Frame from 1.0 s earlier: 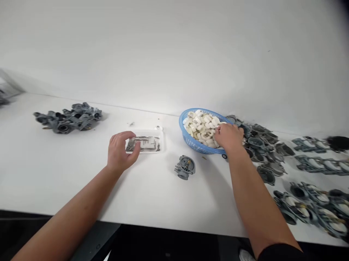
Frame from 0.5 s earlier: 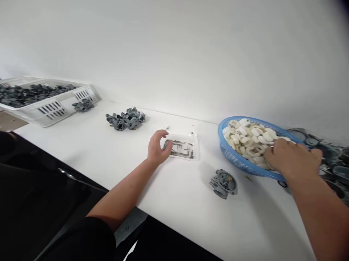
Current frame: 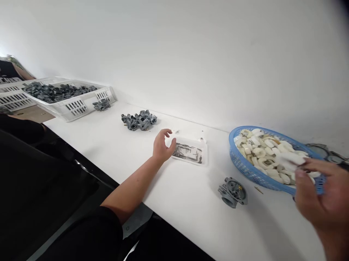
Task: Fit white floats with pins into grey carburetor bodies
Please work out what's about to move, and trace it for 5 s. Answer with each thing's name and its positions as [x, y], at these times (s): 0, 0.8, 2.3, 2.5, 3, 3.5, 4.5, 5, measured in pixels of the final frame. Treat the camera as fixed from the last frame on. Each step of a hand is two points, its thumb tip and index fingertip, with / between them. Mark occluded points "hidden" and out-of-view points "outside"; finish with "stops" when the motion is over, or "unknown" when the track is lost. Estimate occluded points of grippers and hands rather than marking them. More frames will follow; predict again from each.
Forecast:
white plastic float: [289, 161] [253, 195] [246, 208] [253, 206] [267, 197] [271, 194] [266, 194] [254, 207]
left hand: [173, 139]/[172, 133] [266, 235]/[259, 192] [240, 209]/[249, 208] [231, 189]/[237, 180] [199, 159]/[194, 158] [200, 166]/[198, 166] [208, 170]/[208, 162] [243, 211]/[246, 193]
right hand: [293, 168]/[294, 164] [263, 206]/[261, 206] [239, 203]/[242, 199] [251, 200]/[255, 199] [260, 194]/[278, 209] [268, 193]/[283, 188] [250, 185]/[256, 178] [230, 209]/[252, 192]

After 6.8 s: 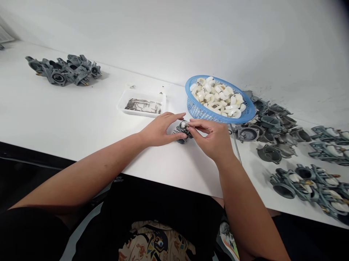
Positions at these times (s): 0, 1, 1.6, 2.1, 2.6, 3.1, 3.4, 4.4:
white plastic float: [184, 126] [184, 128] [181, 131] [181, 132] [182, 133] [181, 132] [180, 131] [176, 120]
left hand: [186, 138]/[186, 114] [185, 136]/[185, 123] [184, 139]/[183, 126] [184, 142]/[185, 129] [183, 142]/[186, 129] [183, 143]/[185, 130] [184, 143]/[187, 127] [183, 126]/[181, 117]
right hand: [191, 128]/[187, 126] [188, 136]/[189, 116] [187, 139]/[187, 118] [196, 125]/[188, 120] [194, 118]/[194, 108] [156, 99]/[156, 94] [162, 108]/[156, 103] [180, 97]/[177, 100]

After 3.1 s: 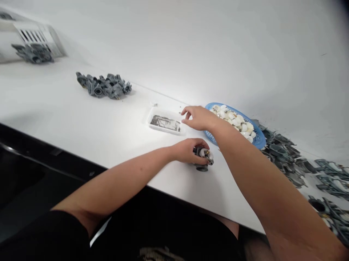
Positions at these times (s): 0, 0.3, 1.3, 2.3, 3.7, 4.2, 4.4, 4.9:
grey carburetor body: [203, 159] [202, 158] [198, 146] [201, 148] stops
white plastic float: [204, 153] [203, 152] [199, 142] [203, 143] stops
left hand: [208, 164]/[207, 151] [210, 164]/[209, 149] [207, 148]/[202, 139] [207, 151]/[203, 139] stops
right hand: [183, 121]/[181, 116] [183, 128]/[178, 123] [210, 125]/[207, 126] [212, 151]/[214, 146] [211, 150]/[212, 147] [211, 151]/[213, 148] [211, 151]/[215, 150] [213, 153]/[212, 152]

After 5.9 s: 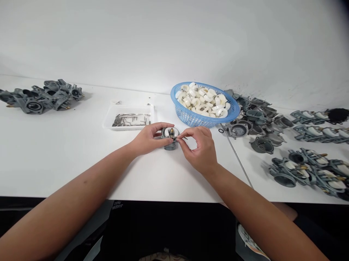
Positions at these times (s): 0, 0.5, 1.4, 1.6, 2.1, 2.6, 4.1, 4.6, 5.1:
grey carburetor body: [170, 138] [170, 138] [172, 138] [172, 139] [172, 139] [172, 139] [172, 143] [174, 149] [188, 134]
white plastic float: [171, 133] [170, 132] [172, 133] [172, 133] [172, 133] [172, 134] [171, 137] [175, 142] [190, 127]
right hand: [182, 138]/[181, 138] [180, 137]/[179, 134] [167, 150]/[173, 126] [168, 151]/[174, 127] [168, 152]/[174, 127] [168, 152]/[173, 128] [166, 159]/[170, 134] [172, 171]/[173, 140] [185, 148]/[183, 124]

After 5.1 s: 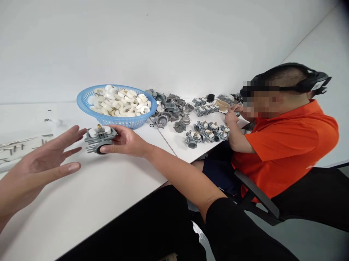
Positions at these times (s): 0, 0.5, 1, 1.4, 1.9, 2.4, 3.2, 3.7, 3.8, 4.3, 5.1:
grey carburetor body: [100, 140] [101, 135] [107, 144] [116, 151] [174, 150] [209, 157] [211, 155] [182, 152] [177, 146] [166, 133] [168, 135]
white plastic float: [100, 132] [102, 129] [107, 137] [117, 144] [176, 146] [212, 154] [213, 152] [184, 148] [178, 142] [168, 130] [171, 131]
right hand: [95, 157]/[94, 131] [101, 147]/[104, 125] [104, 159]/[107, 127] [114, 167]/[120, 131] [166, 156]/[183, 140] [198, 160]/[219, 155] [203, 155]/[221, 151] [170, 156]/[191, 141] [167, 152]/[185, 137] [158, 136]/[171, 125] [159, 138]/[175, 125]

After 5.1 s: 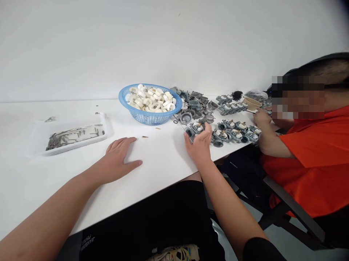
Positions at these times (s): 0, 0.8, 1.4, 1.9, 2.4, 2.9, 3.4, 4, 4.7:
grey carburetor body: hidden outside outside outside outside outside [86, 107] [118, 134] [121, 134]
left hand: [141, 159]/[136, 140] [141, 153]/[141, 133] outside outside outside outside [82, 111]/[94, 116] [105, 137]/[110, 144] [126, 154]/[110, 119]
right hand: [185, 134]/[202, 122] [141, 148]/[136, 139] [73, 151]/[64, 142] [82, 148]/[76, 141] [81, 148]/[74, 139] [78, 146]/[65, 132] [97, 129]/[110, 96] [104, 142]/[112, 130] [105, 146]/[121, 111]

